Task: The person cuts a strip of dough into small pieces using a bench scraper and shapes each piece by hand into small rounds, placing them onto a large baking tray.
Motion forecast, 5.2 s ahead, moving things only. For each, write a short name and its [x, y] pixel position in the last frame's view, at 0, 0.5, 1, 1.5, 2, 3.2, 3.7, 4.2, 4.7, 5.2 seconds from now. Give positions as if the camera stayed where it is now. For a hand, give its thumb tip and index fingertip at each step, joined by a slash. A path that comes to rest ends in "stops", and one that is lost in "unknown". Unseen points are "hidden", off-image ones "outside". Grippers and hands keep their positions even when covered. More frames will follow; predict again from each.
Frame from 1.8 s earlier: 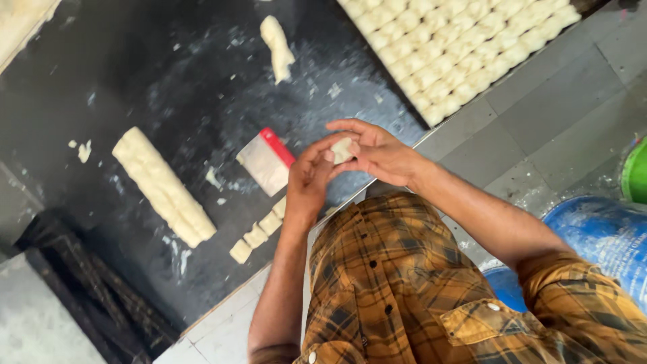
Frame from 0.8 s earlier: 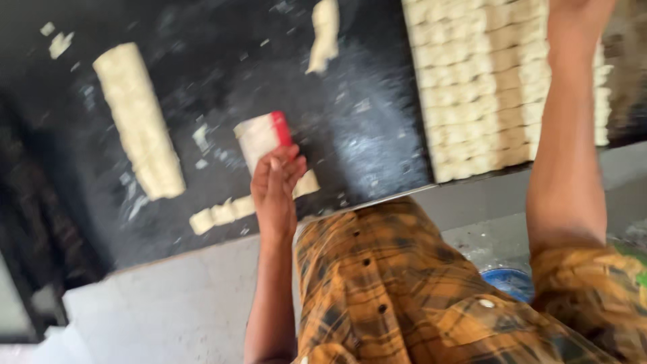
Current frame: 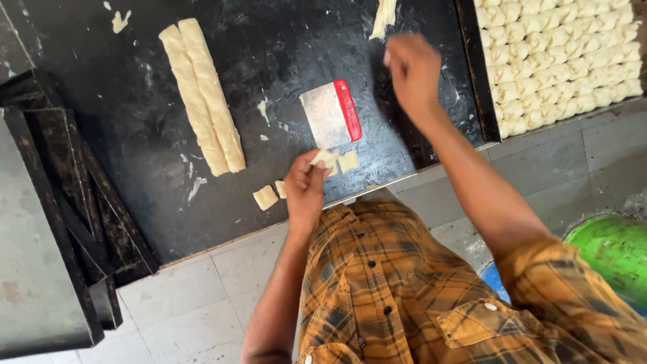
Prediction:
small dough piece: [323, 159] [307, 153] [370, 120] [406, 119] [398, 134] [454, 116] hidden hidden hidden hidden
small dough piece: [349, 161] [349, 161] [349, 161] [349, 161] [349, 161] [349, 161] [349, 161] [349, 161] [348, 180] [316, 154]
left hand: [322, 162]/[324, 152] [309, 154]/[303, 141] [365, 129]/[370, 111] [400, 125]/[406, 103] [390, 137]/[400, 124] [447, 111]/[441, 87] [443, 101]/[438, 94] [330, 126]/[333, 115] [333, 173]/[332, 163] [310, 157]/[313, 148]
right hand: [388, 63]/[383, 56] [376, 37]/[373, 36] [386, 132]/[382, 119] [414, 126]/[411, 116] [408, 128]/[397, 115] [462, 125]/[451, 100] unknown

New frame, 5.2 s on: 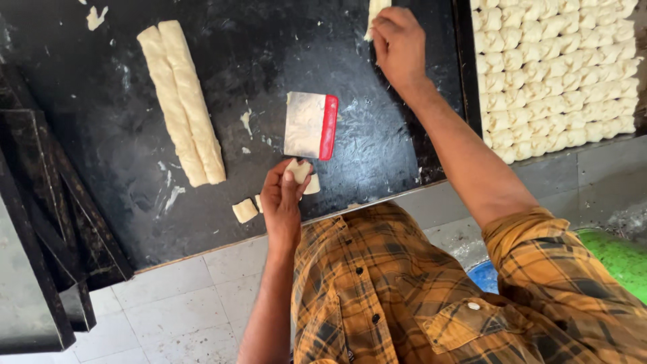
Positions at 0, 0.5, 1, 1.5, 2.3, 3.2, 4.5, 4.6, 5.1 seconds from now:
small dough piece: [298, 170] [312, 147] [325, 167] [324, 180] [387, 167] outside hidden hidden hidden
small dough piece: [311, 184] [311, 184] [311, 184] [311, 184] [311, 184] [311, 184] [307, 195] [304, 193] [301, 174]
left hand: [292, 174]/[296, 164] [313, 149]/[308, 136] [327, 174]/[324, 144] [315, 179]/[329, 165] [381, 171]/[392, 159] [479, 113]/[463, 90] [304, 199]/[311, 188] [303, 195]/[307, 185] [300, 179]/[299, 164]
right hand: [374, 29]/[375, 22] [378, 97]/[367, 90] [340, 181]/[338, 164] [328, 203]/[326, 192] [390, 192]/[390, 180] outside [318, 201]/[313, 186] [333, 177]/[326, 168] [364, 62]/[362, 59]

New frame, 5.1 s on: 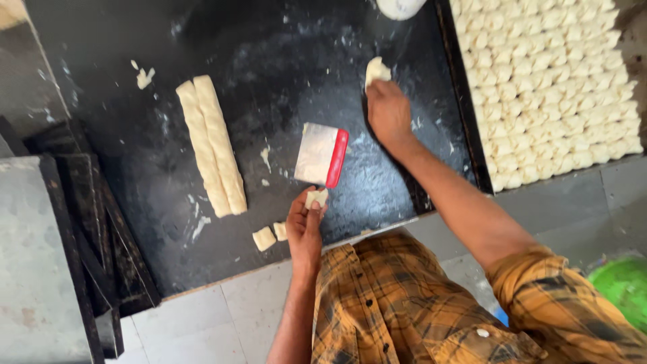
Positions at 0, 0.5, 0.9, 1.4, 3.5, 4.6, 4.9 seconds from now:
small dough piece: [316, 198] [364, 174] [356, 210] [364, 236] hidden hidden hidden
small dough piece: [303, 219] [303, 219] hidden hidden hidden [317, 199] [330, 185]
left hand: [316, 203]/[314, 189] [349, 173]/[350, 155] [355, 200]/[354, 182] [349, 226]/[365, 212] [302, 182]/[299, 167] [306, 197]/[315, 188] [326, 187]/[327, 174]
right hand: [371, 97]/[369, 94] [375, 175]/[371, 160] [365, 202]/[356, 189] [365, 232]/[366, 205] unknown

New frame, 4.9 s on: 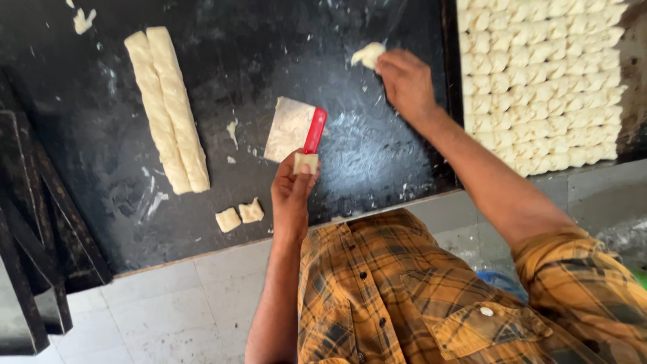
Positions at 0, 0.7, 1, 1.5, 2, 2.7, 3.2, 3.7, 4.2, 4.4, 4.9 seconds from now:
small dough piece: [305, 164] [333, 166] [326, 181] [327, 211] [339, 224] [461, 187] [594, 147] hidden hidden hidden hidden
small dough piece: [251, 211] [251, 211] [251, 211] [251, 211] [251, 211] [251, 211] [251, 211] [251, 211] [248, 216] [265, 217] [309, 172]
left hand: [301, 166]/[303, 152] [331, 173]/[333, 145] [329, 181]/[330, 154] [316, 210]/[333, 199] [336, 217]/[349, 201] [454, 189]/[455, 163] [487, 184]/[486, 166] [323, 161]/[324, 141] [201, 238]/[199, 223] [264, 218]/[268, 203] [304, 175]/[307, 162]
right hand: [380, 68]/[377, 65] [340, 181]/[344, 169] [332, 181]/[328, 172] [332, 213]/[332, 183] [338, 224]/[338, 218] [463, 196]/[465, 167] [599, 147]/[599, 136] [496, 145]/[495, 133] [251, 220]/[251, 209] [271, 219]/[266, 203] [371, 58]/[371, 54]

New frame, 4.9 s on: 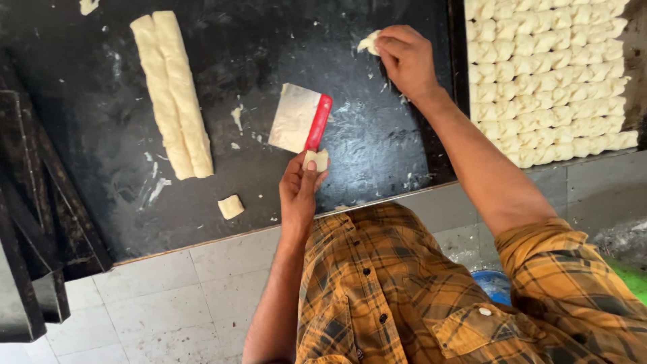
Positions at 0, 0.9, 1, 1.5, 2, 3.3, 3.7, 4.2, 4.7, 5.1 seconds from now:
small dough piece: [316, 160] [333, 164] [331, 172] [306, 201] [326, 204] [633, 124] [634, 102] stops
small dough piece: [231, 207] [231, 207] [231, 207] [231, 207] [231, 207] [231, 207] [231, 207] [222, 206] [260, 190] [299, 167]
left hand: [311, 162]/[314, 150] [334, 164]/[335, 139] [328, 173]/[324, 141] [299, 187]/[315, 175] [320, 207]/[320, 183] [459, 139]/[443, 121] [408, 160]/[410, 150] [138, 237]/[135, 222] [256, 194]/[259, 182] [300, 171]/[301, 160]
right hand: [380, 46]/[380, 41] [348, 168]/[343, 159] [341, 170]/[336, 155] [307, 209]/[306, 198] [332, 195]/[331, 188] [610, 121]/[615, 120] [630, 112]/[631, 112] [231, 211]/[223, 193] [311, 153]/[310, 155] [368, 53]/[367, 50]

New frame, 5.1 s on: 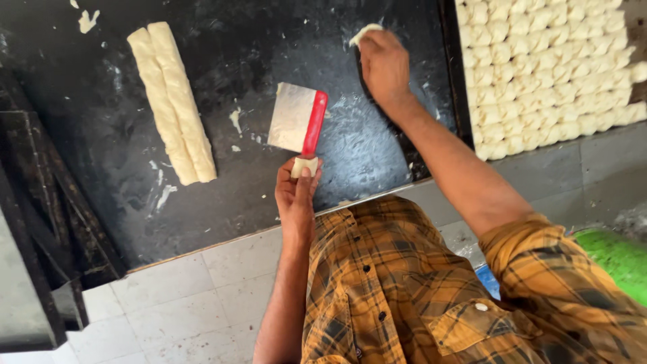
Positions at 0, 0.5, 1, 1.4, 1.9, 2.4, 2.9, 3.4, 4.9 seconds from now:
small dough piece: [304, 167] [332, 123] [293, 153] [307, 169] [330, 168] [373, 153] [380, 144] [364, 164] [620, 70]
left hand: [305, 170]/[305, 159] [333, 122]/[328, 109] [295, 149]/[294, 138] [308, 169]/[311, 157] [327, 175]/[336, 154] [367, 153]/[377, 136] [387, 156]/[395, 137] [355, 161]/[371, 144] [439, 129]/[439, 121]
right hand: [364, 49]/[363, 46] [389, 110]/[375, 96] [371, 112]/[364, 106] [414, 166]/[394, 134] [344, 178]/[337, 171] [378, 175]/[376, 160] [400, 140]/[392, 124] [362, 191]/[362, 171] [629, 66]/[633, 58]

